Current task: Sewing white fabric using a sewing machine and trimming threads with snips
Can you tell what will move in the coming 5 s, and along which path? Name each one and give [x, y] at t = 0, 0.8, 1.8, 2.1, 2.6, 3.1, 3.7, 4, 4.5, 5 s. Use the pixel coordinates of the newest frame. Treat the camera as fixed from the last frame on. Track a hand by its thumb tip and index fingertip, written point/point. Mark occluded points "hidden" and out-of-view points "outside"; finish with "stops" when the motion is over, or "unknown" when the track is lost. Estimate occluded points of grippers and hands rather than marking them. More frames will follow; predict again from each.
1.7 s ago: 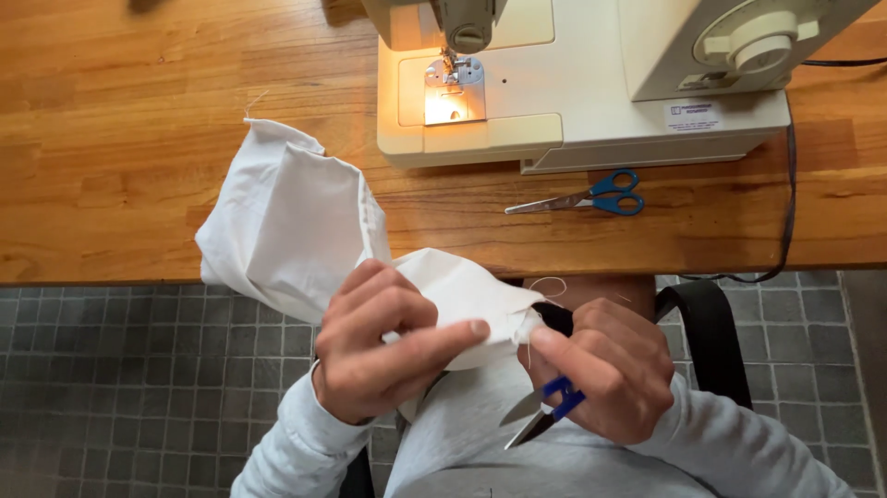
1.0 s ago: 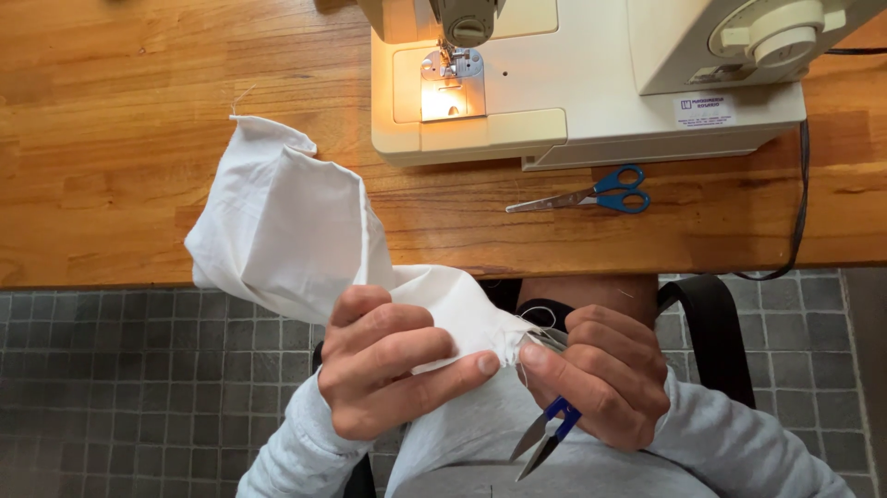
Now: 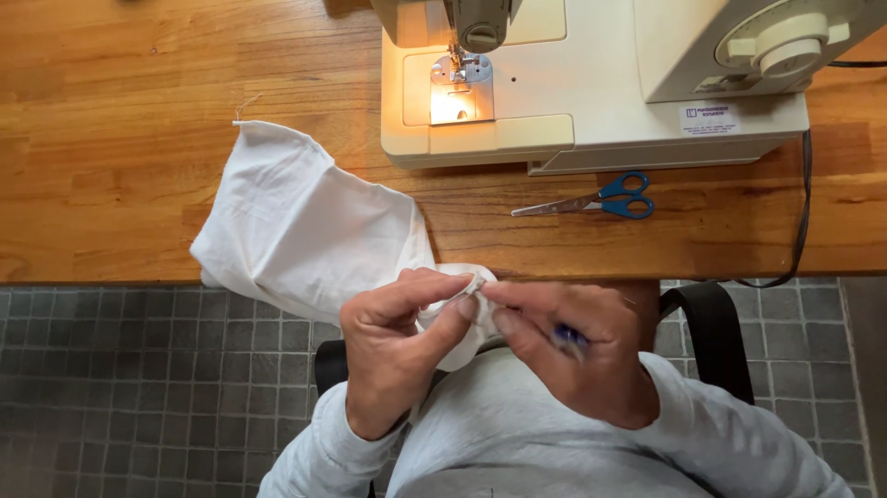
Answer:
white fabric piece: [327, 238] [328, 238] [331, 235] [332, 228] stops
dark blue thread snips: [570, 340] [565, 291] [565, 284] [572, 280] [570, 270] [557, 298] [551, 303] [559, 303] [572, 287] [557, 304]
left hand: [476, 305]/[470, 284] [483, 310]/[473, 300] [473, 309]/[465, 308] [483, 305]/[476, 307] [481, 295]/[471, 301] [472, 296]/[462, 302] [480, 295]/[477, 290] [480, 295]/[477, 303] [478, 295]/[476, 300] [455, 290]/[460, 294]
right hand: [501, 318]/[487, 290] [503, 300]/[498, 298] [510, 301]/[503, 293] [509, 303]/[497, 292] [510, 295]/[504, 282] [487, 302]/[498, 286] [491, 300]/[496, 293] [493, 303]/[496, 286] [508, 287]/[508, 286] [558, 320]/[513, 292]

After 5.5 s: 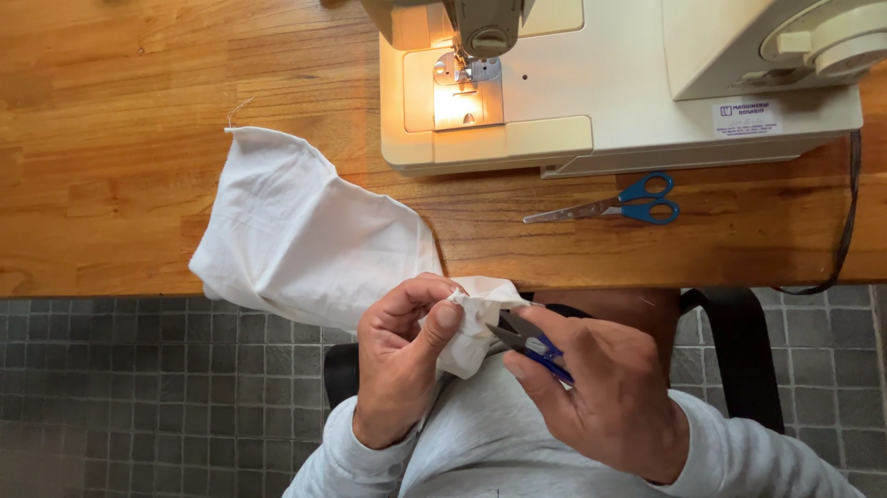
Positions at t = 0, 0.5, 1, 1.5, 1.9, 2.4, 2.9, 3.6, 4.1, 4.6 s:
white fabric piece: [333, 246] [334, 246] [333, 246] [335, 247] [332, 249] [332, 248] [333, 245] [329, 231] [319, 225] [325, 220]
dark blue thread snips: [534, 346] [520, 336] [524, 340] [527, 327] [519, 329] [522, 333] [583, 276] [590, 258] [590, 236] [579, 207]
left hand: [453, 308]/[459, 303] [448, 301]/[458, 296] [455, 307]/[464, 300] [464, 310]/[472, 304] [461, 306]/[468, 312] [457, 303]/[464, 305] [466, 313]/[470, 306] [480, 301]/[478, 298] [491, 300]/[475, 276] [447, 280]/[436, 271]
right hand: [509, 364]/[525, 315] [497, 346]/[526, 325] [502, 352]/[528, 335] [505, 336]/[531, 322] [498, 333]/[529, 324] [502, 333]/[532, 329] [508, 304]/[589, 312] [497, 301]/[571, 289] [495, 280]/[561, 272] [485, 244]/[552, 240]

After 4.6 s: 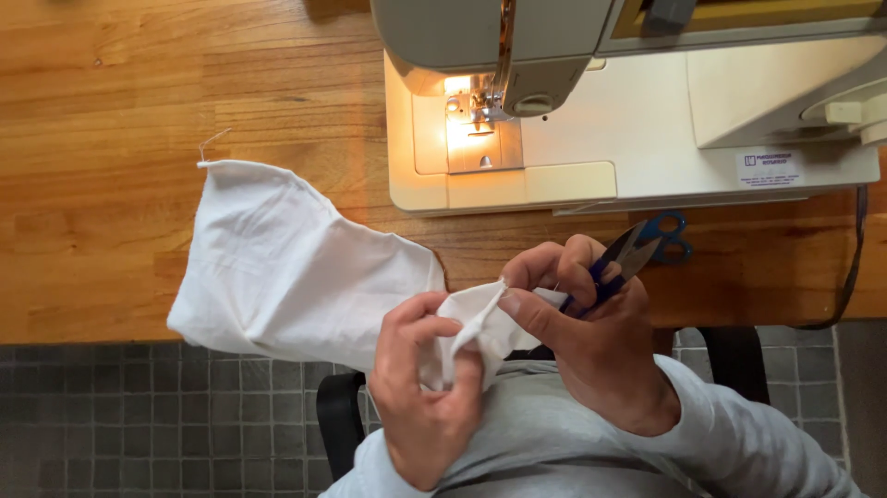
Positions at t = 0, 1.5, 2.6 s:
white fabric piece: [333, 279] [282, 235] [302, 239]
dark blue thread snips: [610, 270] [659, 273] [659, 273]
left hand: [466, 339]/[455, 332] [438, 139]/[433, 148] [457, 141]/[436, 135]
right hand: [507, 303]/[580, 302] [524, 205]/[573, 247] [491, 229]/[508, 162]

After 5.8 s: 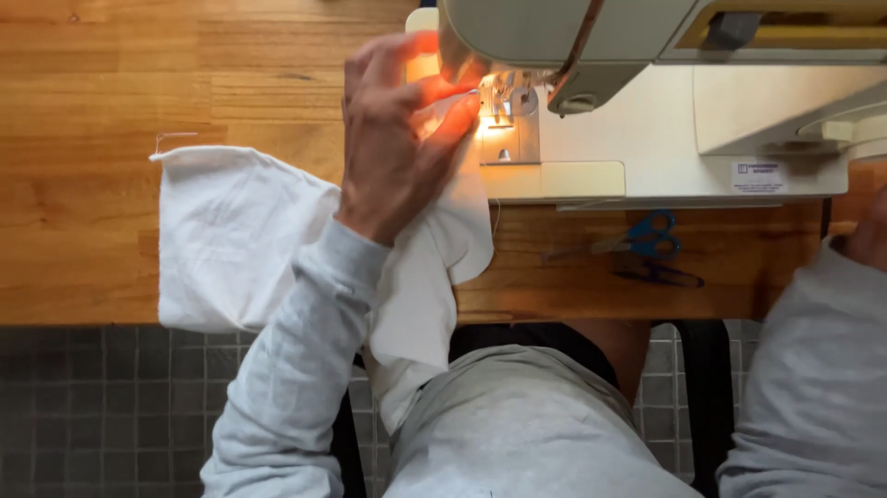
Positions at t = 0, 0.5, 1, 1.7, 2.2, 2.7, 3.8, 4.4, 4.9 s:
white fabric piece: [298, 242] [297, 243] [393, 255] [385, 241] [400, 265] [321, 246] [313, 247] [314, 242] [322, 251]
left hand: [476, 98]/[469, 94] [464, 94]/[450, 86] [366, 85]/[372, 94] [372, 92]/[377, 96] [438, 129]/[424, 145] [481, 137]/[463, 132] [455, 145]/[493, 131] [467, 161]/[486, 152] [497, 181]/[491, 162]

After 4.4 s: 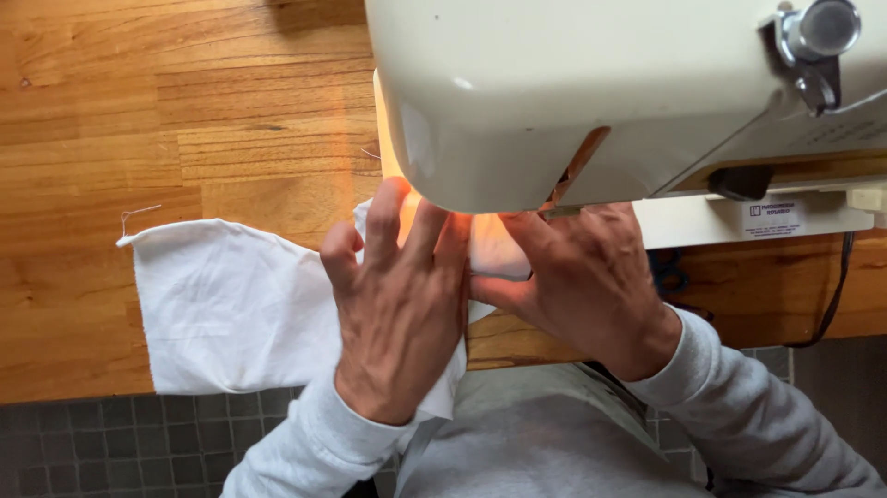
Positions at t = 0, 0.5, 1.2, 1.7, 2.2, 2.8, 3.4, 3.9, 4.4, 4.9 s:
left hand: [442, 241]/[463, 227] [478, 255]/[471, 226] [476, 251]/[467, 220] [467, 244]/[468, 197] [467, 245]/[470, 207] [466, 245]/[465, 215] stops
right hand: [459, 268]/[490, 185] [482, 261]/[499, 203] [492, 278]/[507, 195] [540, 230]/[574, 151] [558, 184]/[575, 143] [558, 184]/[573, 147] [557, 185]/[570, 154] [557, 185]/[568, 159] [555, 185]/[563, 164] [538, 194]/[546, 171]

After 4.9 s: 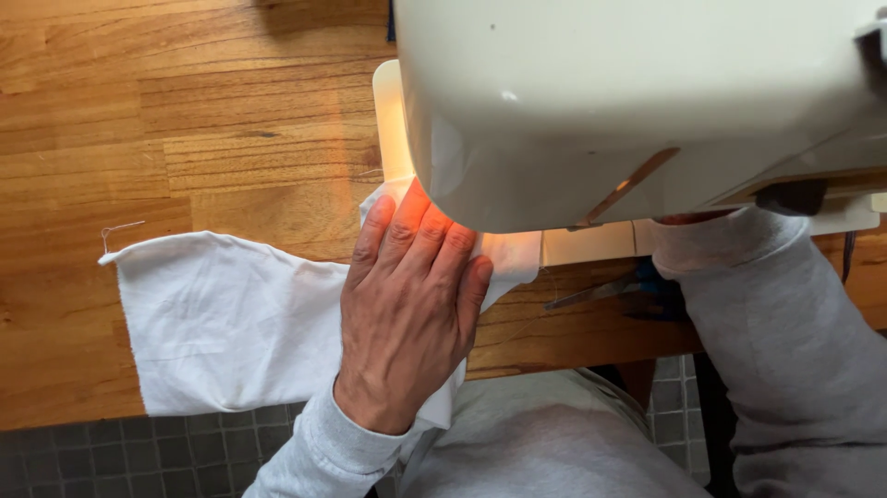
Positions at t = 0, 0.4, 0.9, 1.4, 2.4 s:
white fabric piece: [299, 324] [298, 330] [297, 335] [301, 327] [366, 329]
left hand: [483, 254]/[477, 223] [482, 254]/[479, 212] [483, 260]/[475, 217] [482, 256]/[479, 227] [349, 111]/[457, 14]
right hand: [545, 197]/[554, 173] [548, 223]/[553, 206] [502, 261]/[514, 235] [507, 260]/[518, 241] [508, 289]/[520, 231]

